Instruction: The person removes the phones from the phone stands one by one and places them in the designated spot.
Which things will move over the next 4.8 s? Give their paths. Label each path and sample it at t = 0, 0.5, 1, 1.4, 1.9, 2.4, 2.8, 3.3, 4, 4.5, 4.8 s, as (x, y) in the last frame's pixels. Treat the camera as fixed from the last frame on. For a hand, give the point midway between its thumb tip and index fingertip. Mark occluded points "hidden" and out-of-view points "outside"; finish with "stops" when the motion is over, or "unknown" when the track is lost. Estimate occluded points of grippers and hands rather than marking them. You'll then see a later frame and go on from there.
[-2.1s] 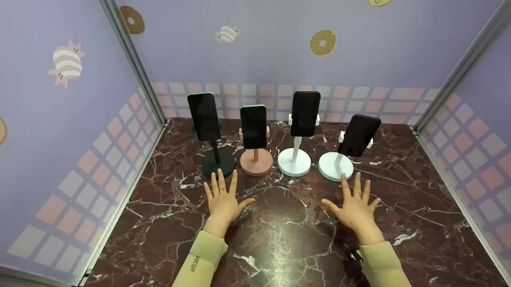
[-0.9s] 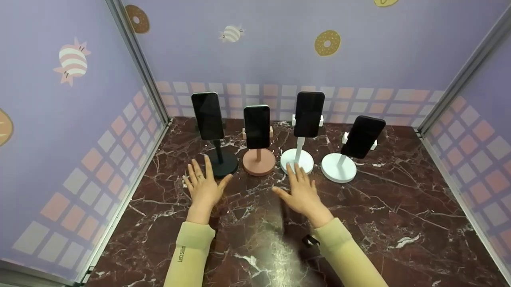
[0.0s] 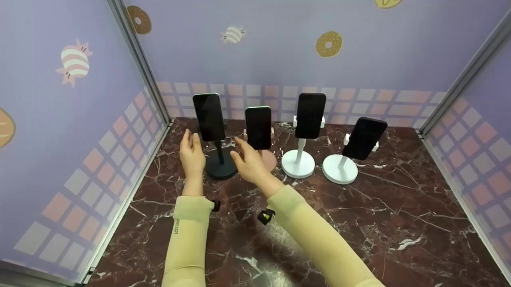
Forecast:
black phone stand: (220, 154) (220, 154) (220, 153) (220, 158) (219, 167) (232, 178) (263, 188) (293, 190) stops
phone with pale blue-green edge: (209, 117) (209, 117) (211, 119) (211, 123) (212, 128) (227, 139) (261, 147) (299, 156) (306, 161) stops
left hand: (189, 130) (194, 121) (197, 122) (197, 127) (196, 132) (211, 143) (244, 151) (280, 158) (287, 163) stops
right hand: (230, 141) (227, 126) (225, 124) (224, 127) (224, 131) (240, 143) (273, 153) (310, 162) (317, 167) (317, 165) (318, 152)

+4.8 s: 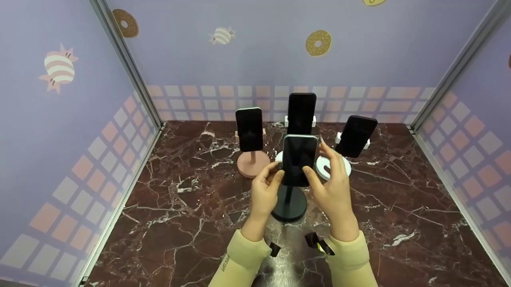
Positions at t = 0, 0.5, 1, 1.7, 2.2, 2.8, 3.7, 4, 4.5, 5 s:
right hand: (309, 152) (283, 140) (274, 141) (278, 139) (281, 139) (284, 139) stops

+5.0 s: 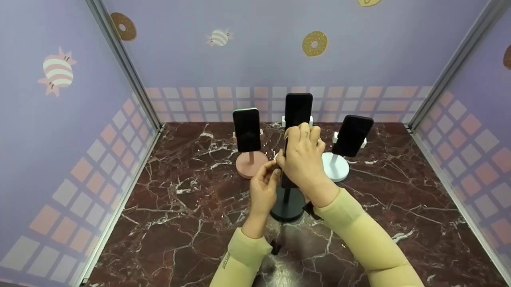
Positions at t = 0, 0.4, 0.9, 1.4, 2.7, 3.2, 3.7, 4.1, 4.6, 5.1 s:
phone with pale blue-green edge: (295, 162) (296, 162) (295, 162) (294, 163) (295, 161) (304, 158) (313, 158) (323, 158) (337, 162) (344, 174)
left hand: (276, 163) (276, 162) (276, 163) (276, 163) (276, 163) (276, 163) (276, 163) (276, 164) (279, 168) (289, 172)
right hand: (283, 140) (283, 140) (282, 140) (281, 141) (282, 140) (292, 136) (303, 136) (315, 135) (330, 139) (337, 152)

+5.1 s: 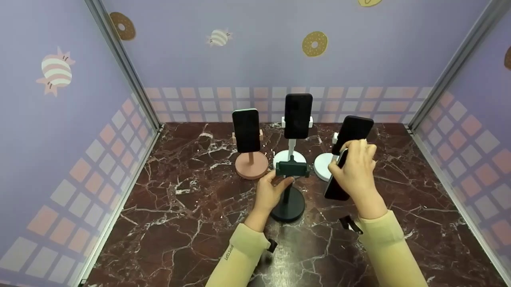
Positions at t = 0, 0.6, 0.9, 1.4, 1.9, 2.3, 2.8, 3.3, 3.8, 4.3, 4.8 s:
black phone stand: (288, 190) (287, 191) (288, 191) (288, 191) (288, 190) (288, 190) (286, 190) (265, 191) (233, 187) (211, 175) (202, 164)
phone with pale blue-green edge: (343, 175) (339, 196) (336, 205) (332, 214) (329, 217) (329, 220) stops
left hand: (288, 172) (289, 173) (289, 174) (289, 175) (289, 175) (289, 176) (286, 176) (264, 173) (230, 169) (206, 157) (197, 145)
right hand: (337, 153) (329, 175) (324, 184) (318, 193) (316, 197) stops

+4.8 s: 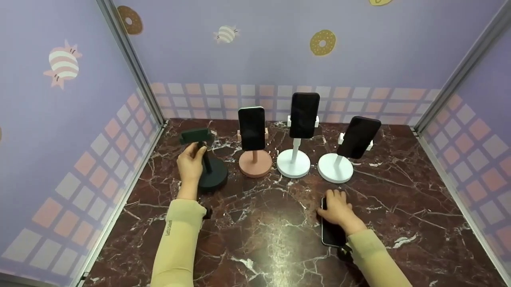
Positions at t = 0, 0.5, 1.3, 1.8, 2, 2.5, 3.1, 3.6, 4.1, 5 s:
left hand: (202, 142) (201, 140) (199, 140) (198, 140) (199, 140) (199, 140) (199, 139) (198, 142) (204, 152) (227, 134)
right hand: (320, 200) (319, 200) (319, 201) (318, 201) (318, 201) (318, 201) (318, 201) (317, 199) (308, 184) (274, 143)

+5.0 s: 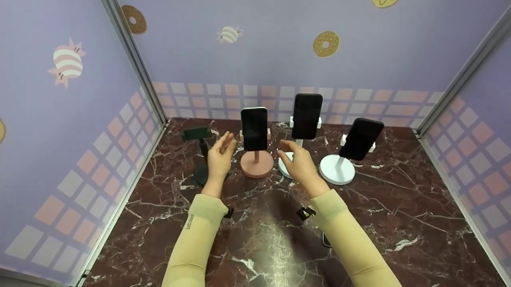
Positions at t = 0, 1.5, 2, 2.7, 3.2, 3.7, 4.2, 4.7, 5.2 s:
pink phone stand: (257, 156) (257, 157) (256, 161) (266, 175) (283, 187) (290, 200) stops
phone with light mint edge: (255, 129) (255, 130) (254, 132) (269, 144) (289, 158) (298, 172) (297, 178) stops
left hand: (229, 134) (241, 132) (240, 134) (253, 146) (272, 159) (281, 173) (280, 177) stops
right hand: (277, 144) (265, 130) (264, 133) (278, 145) (299, 159) (309, 174) (309, 178) (309, 177) (303, 157)

